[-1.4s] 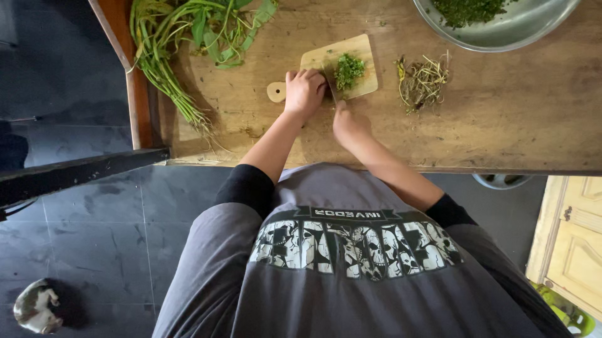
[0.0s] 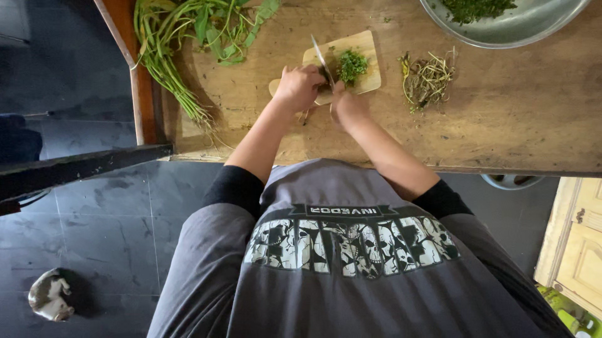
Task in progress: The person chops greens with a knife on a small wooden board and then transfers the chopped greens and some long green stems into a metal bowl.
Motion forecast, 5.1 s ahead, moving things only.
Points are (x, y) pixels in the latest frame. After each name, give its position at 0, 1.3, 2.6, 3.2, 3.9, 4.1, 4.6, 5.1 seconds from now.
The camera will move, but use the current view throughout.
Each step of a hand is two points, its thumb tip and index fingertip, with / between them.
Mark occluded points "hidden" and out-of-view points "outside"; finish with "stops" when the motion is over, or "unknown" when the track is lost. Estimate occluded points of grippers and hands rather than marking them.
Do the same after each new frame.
kitchen knife: (325, 69) (329, 77) (351, 76) (349, 87) (351, 67) (344, 85) stops
small bunch of short green stems: (318, 83) (320, 88) (331, 87) (328, 86) (334, 87) stops
left hand: (315, 89)/(322, 83) (317, 84)/(319, 85) (325, 80)/(327, 78) (317, 75)/(318, 74) (333, 85)/(332, 85) (332, 86)/(332, 83) (331, 88)/(327, 88) (331, 91)/(330, 89)
right hand: (337, 90)/(337, 97) (339, 108)/(341, 100) (355, 108)/(360, 107) (354, 116)/(360, 113) (362, 98)/(365, 94) (352, 115)/(356, 109) stops

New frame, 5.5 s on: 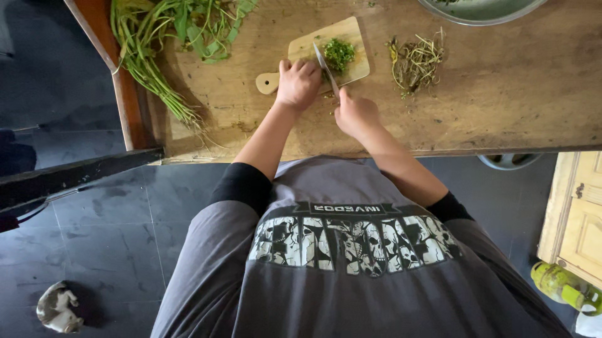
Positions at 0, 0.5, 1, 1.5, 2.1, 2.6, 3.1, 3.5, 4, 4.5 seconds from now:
kitchen knife: (329, 74) (325, 81) (326, 73) (318, 69) (326, 82) (323, 63) (324, 77) (322, 65) (323, 78) (323, 65)
right hand: (340, 107)/(343, 94) (335, 112)/(336, 102) (342, 103)/(341, 86) (327, 89)/(329, 89) (340, 114)/(344, 105) (334, 88)/(335, 86) (335, 102)/(337, 95) (335, 91)/(337, 89) (333, 99)/(334, 92) (339, 96)/(341, 87)

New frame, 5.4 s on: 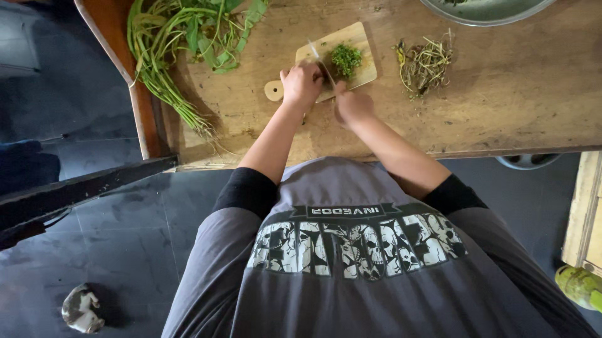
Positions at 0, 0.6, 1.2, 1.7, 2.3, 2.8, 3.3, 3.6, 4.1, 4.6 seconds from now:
kitchen knife: (326, 72) (321, 72) (320, 72) (330, 64) (336, 61) (331, 57) (329, 60) (331, 60) (326, 66) (328, 71)
left hand: (320, 80)/(318, 76) (317, 81)/(315, 81) (308, 107)/(307, 90) (314, 106)/(314, 86) (313, 102)/(318, 81) (319, 103)/(326, 80) (315, 101)/(319, 76) (313, 102)/(316, 76) (282, 115)/(282, 98) (270, 131)/(270, 116)
right hand: (342, 102)/(345, 89) (335, 100)/(340, 94) (337, 103)/(340, 94) (338, 95)/(344, 90) (339, 91)/(347, 91) (338, 91)/(342, 73) (337, 92)/(339, 80) (340, 92)/(347, 93) (339, 94)/(343, 76) (346, 90)/(347, 82)

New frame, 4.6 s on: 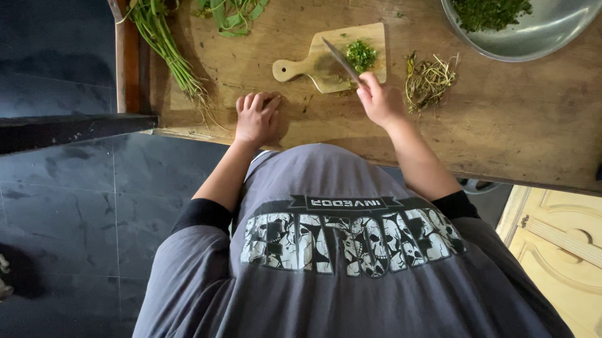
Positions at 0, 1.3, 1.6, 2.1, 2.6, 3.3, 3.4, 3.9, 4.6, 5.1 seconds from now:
kitchen knife: (346, 65) (351, 71) (350, 77) (347, 71) (351, 71) (371, 81) (370, 85) (361, 89) (359, 65) (356, 90)
single long green stem with a leaf: hidden hidden hidden hidden hidden outside outside outside (287, 56) (316, 76)
left hand: (276, 113)/(279, 97) (275, 115)/(276, 99) (274, 119)/(278, 102) (276, 107)/(275, 98) (267, 89)/(260, 98) outside (242, 1)/outside outside (287, 61)/(292, 58) (311, 84)/(308, 83)
right hand: (359, 89)/(361, 81) (361, 91)/(364, 83) (357, 101)/(363, 91) (354, 100)/(358, 89) (360, 101)/(361, 97) (371, 114)/(371, 106) (369, 118)/(370, 109) (359, 122)/(360, 113) (364, 101)/(362, 98) (366, 115)/(369, 109)

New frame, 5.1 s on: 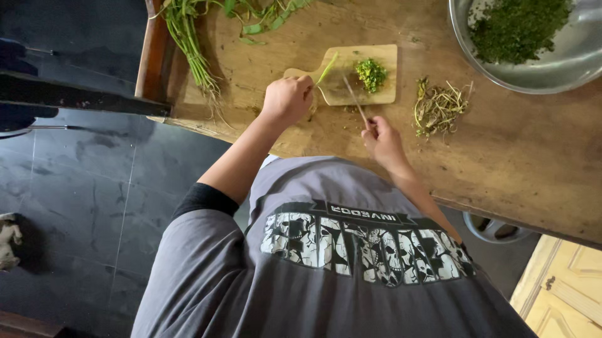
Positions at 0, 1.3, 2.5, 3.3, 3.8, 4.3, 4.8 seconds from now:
kitchen knife: (357, 104) (367, 109) (366, 98) (354, 74) (355, 92) (353, 75) (354, 86)
single long green stem with a leaf: (316, 84) (298, 90) (304, 90) (299, 94) stops
left hand: (310, 90)/(307, 89) (340, 90)/(340, 88) (350, 82)/(352, 77) (349, 82)/(350, 79) stops
right hand: (364, 130)/(369, 125) (376, 140)/(379, 145) (370, 126)/(379, 124) (365, 107)/(369, 98) (362, 113)/(365, 113) (364, 108)/(368, 103) (361, 115)/(365, 115)

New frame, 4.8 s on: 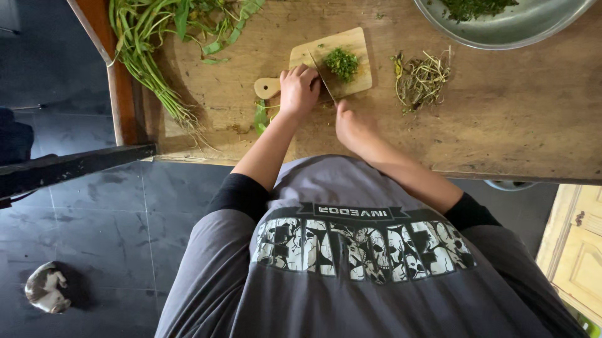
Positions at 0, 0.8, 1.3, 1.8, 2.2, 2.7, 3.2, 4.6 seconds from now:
right hand: (340, 112)/(345, 110) (344, 118)/(348, 104) (340, 99)/(344, 95) (342, 107)/(346, 106) (339, 95)/(342, 100) (341, 109)/(347, 105) (337, 97)/(340, 99) (340, 108)/(347, 98)

